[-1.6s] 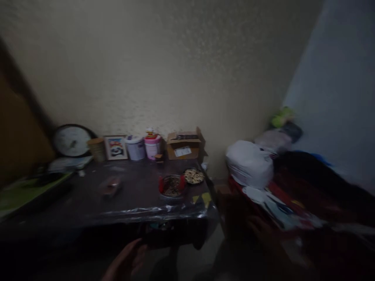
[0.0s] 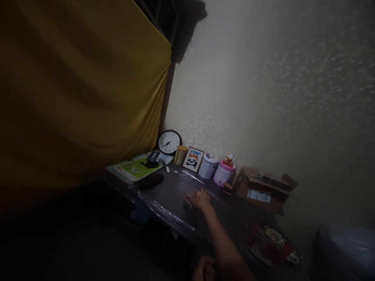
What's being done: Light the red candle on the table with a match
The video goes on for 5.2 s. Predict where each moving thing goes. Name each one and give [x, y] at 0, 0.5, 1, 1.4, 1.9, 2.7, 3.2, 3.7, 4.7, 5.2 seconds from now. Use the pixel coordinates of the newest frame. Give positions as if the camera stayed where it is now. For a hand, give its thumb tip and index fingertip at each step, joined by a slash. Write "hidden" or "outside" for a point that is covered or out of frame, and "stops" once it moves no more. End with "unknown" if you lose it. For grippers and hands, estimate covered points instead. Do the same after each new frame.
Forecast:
brown matchbox with white tray: [193, 198] [195, 196] [216, 247] [227, 279] outside outside outside outside outside outside
right hand: [187, 197]/[194, 195] [194, 196]/[199, 195] [222, 259]/[220, 245] outside outside outside outside outside outside outside

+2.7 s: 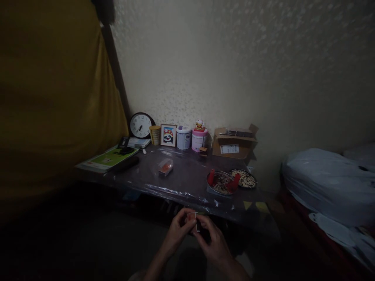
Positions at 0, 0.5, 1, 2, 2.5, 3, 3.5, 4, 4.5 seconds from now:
brown matchbox with white tray: [197, 223] [195, 220] [198, 221] [199, 231] [199, 233] [198, 237] [198, 237] [198, 236] [193, 230]
wooden match: hidden hidden hidden hidden hidden hidden [209, 231] [209, 228] [206, 218]
left hand: [194, 220]/[194, 215] [191, 217]/[195, 213] [192, 218]/[198, 210] [195, 221]/[203, 214] [197, 224]/[206, 217] [197, 227]/[206, 221] [197, 226]/[205, 222] [198, 226]/[206, 222] [194, 221]/[201, 218]
right hand: [197, 232]/[194, 218] [201, 227]/[198, 217] [201, 227]/[200, 218] [210, 218]/[207, 221] [210, 224]/[205, 225] [212, 230]/[211, 233] [215, 230]/[213, 233] [210, 227]/[213, 230] [214, 216]/[212, 215]

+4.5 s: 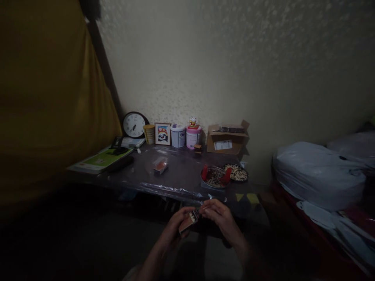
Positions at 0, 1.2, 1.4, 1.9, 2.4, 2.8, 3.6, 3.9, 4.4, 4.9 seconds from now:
brown matchbox with white tray: [187, 222] [183, 215] [184, 213] [191, 208] [192, 208] [193, 208] [193, 209] [192, 206] [197, 202] [183, 212]
wooden match: [199, 211] [200, 202] [200, 202] [198, 206] [198, 205] [198, 205] [199, 206] [201, 203] [205, 199] [219, 190]
left hand: [189, 214]/[195, 211] [182, 203]/[185, 211] [183, 202]/[186, 207] [188, 208]/[191, 201] [190, 208]/[192, 203] [190, 208]/[192, 205] [191, 210]/[192, 204] [190, 207]/[193, 203] [193, 203]/[195, 200] [179, 213]/[184, 208]
right hand: [206, 208]/[205, 207] [209, 201]/[208, 200] [206, 200]/[205, 200] [202, 208]/[197, 206] [203, 209]/[198, 206] [205, 209]/[199, 208] [204, 209]/[199, 210] [208, 207]/[203, 206] [214, 206]/[207, 202] [226, 194]/[222, 197]

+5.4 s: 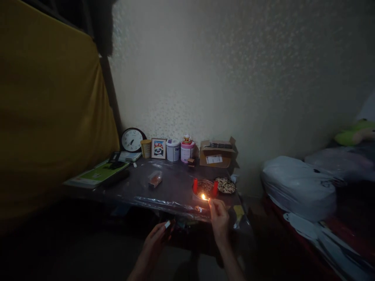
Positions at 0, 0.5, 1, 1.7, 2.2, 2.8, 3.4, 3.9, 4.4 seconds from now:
wooden match: [206, 199] [205, 198] [203, 193] [201, 182] [199, 179] stops
right hand: [212, 202]/[209, 204] [210, 201]/[207, 201] [208, 196]/[207, 196] [205, 184]/[205, 185] [204, 180]/[203, 182] stops

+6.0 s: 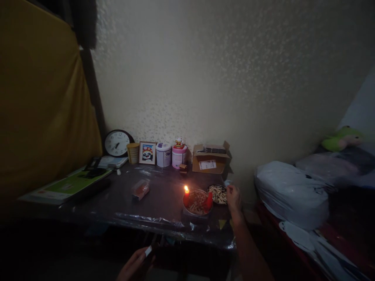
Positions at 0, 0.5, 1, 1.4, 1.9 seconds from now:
right hand: [228, 187]/[226, 187] [217, 210]/[214, 210] [164, 270]/[165, 264] stops

